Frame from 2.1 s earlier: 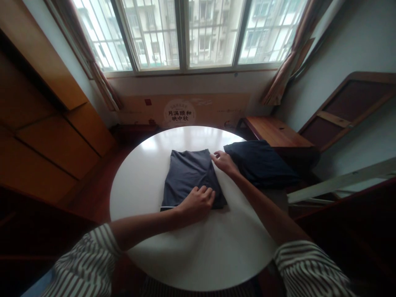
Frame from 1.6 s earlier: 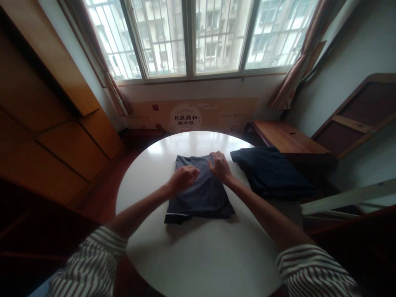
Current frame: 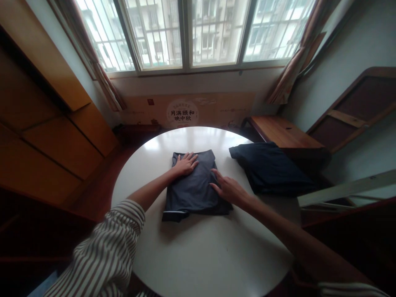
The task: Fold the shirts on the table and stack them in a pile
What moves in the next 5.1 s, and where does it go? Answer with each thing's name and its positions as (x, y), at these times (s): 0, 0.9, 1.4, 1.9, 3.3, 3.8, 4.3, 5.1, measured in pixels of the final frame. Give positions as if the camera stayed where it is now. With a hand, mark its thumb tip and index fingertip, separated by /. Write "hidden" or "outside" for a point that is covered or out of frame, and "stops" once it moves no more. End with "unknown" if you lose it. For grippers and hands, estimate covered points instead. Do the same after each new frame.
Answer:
slate-gray shirt with white trim: (197, 185) (196, 184) (194, 184) (195, 184) (197, 146) (194, 185) (194, 186) (191, 189)
right hand: (212, 183)/(211, 171) (168, 235)/(160, 209) (210, 207)/(203, 193) (207, 179)/(214, 174) (219, 149)/(222, 142) (219, 191)/(220, 191) (209, 169)/(209, 167) (189, 180)/(187, 171)

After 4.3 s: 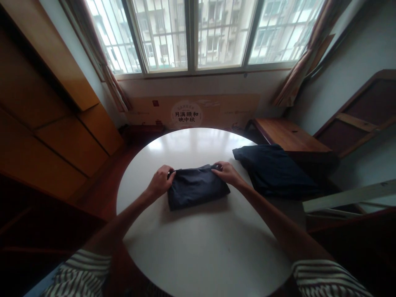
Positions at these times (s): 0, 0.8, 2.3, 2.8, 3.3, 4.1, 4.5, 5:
slate-gray shirt with white trim: (197, 186) (195, 189) (198, 194) (195, 193) (198, 193) stops
left hand: (175, 172)/(175, 173) (188, 186)/(188, 174) (176, 167)/(177, 165) (184, 191)/(187, 180) (182, 181)/(180, 178) (175, 203)/(182, 203) (175, 211)/(184, 195) (197, 196)/(199, 181)
right hand: (212, 170)/(212, 168) (192, 180)/(190, 171) (216, 175)/(215, 171) (207, 204)/(201, 187) (211, 185)/(213, 169) (229, 208)/(214, 205) (225, 217)/(213, 196) (202, 197)/(201, 179)

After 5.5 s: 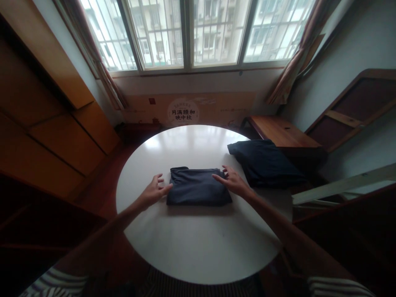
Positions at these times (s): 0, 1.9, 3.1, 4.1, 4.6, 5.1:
slate-gray shirt with white trim: (197, 186) (266, 160) stops
left hand: (173, 184)/(165, 175) (268, 134)/(270, 128) (199, 177)/(191, 183) (193, 188)/(194, 165) (194, 188)/(194, 166) unknown
right hand: (213, 177)/(219, 166) (275, 164)/(276, 165) (218, 173)/(215, 178) (204, 191)/(208, 167) (204, 192)/(208, 167) unknown

